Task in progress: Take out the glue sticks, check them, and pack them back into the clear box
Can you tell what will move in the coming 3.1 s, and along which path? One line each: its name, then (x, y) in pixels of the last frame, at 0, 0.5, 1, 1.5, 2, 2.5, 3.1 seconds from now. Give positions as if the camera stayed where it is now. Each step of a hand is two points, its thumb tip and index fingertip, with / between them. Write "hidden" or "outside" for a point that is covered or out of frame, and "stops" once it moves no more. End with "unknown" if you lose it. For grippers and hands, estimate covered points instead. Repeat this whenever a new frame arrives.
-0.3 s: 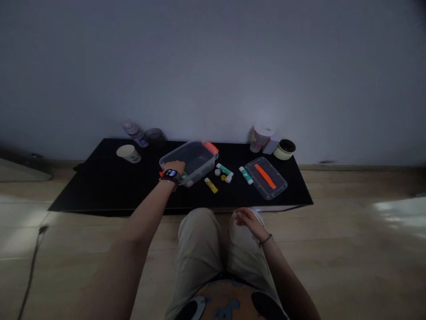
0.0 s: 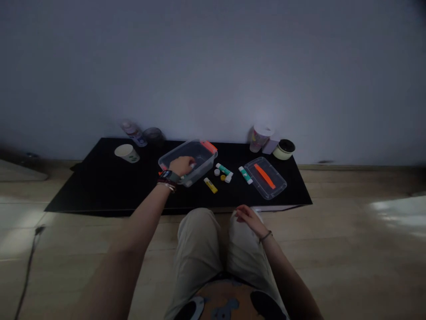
green and white glue stick: (246, 175) (245, 174) (245, 176) (212, 192) (209, 194) (217, 195) (218, 196)
white glue stick cap: (228, 179) (228, 179) (228, 179) (228, 179) (231, 180) (226, 184) (222, 187)
left hand: (195, 166)/(195, 165) (210, 198)/(211, 197) (216, 201)/(217, 199) (217, 192)/(218, 190) (214, 196)/(214, 194) (221, 198)/(220, 197) (223, 202)/(222, 202)
right hand: (237, 210)/(237, 212) (245, 181)/(246, 176) (244, 180)/(246, 182) (216, 197)/(215, 197) (230, 183)/(228, 179) (224, 181)/(224, 182) (223, 187)/(220, 184)

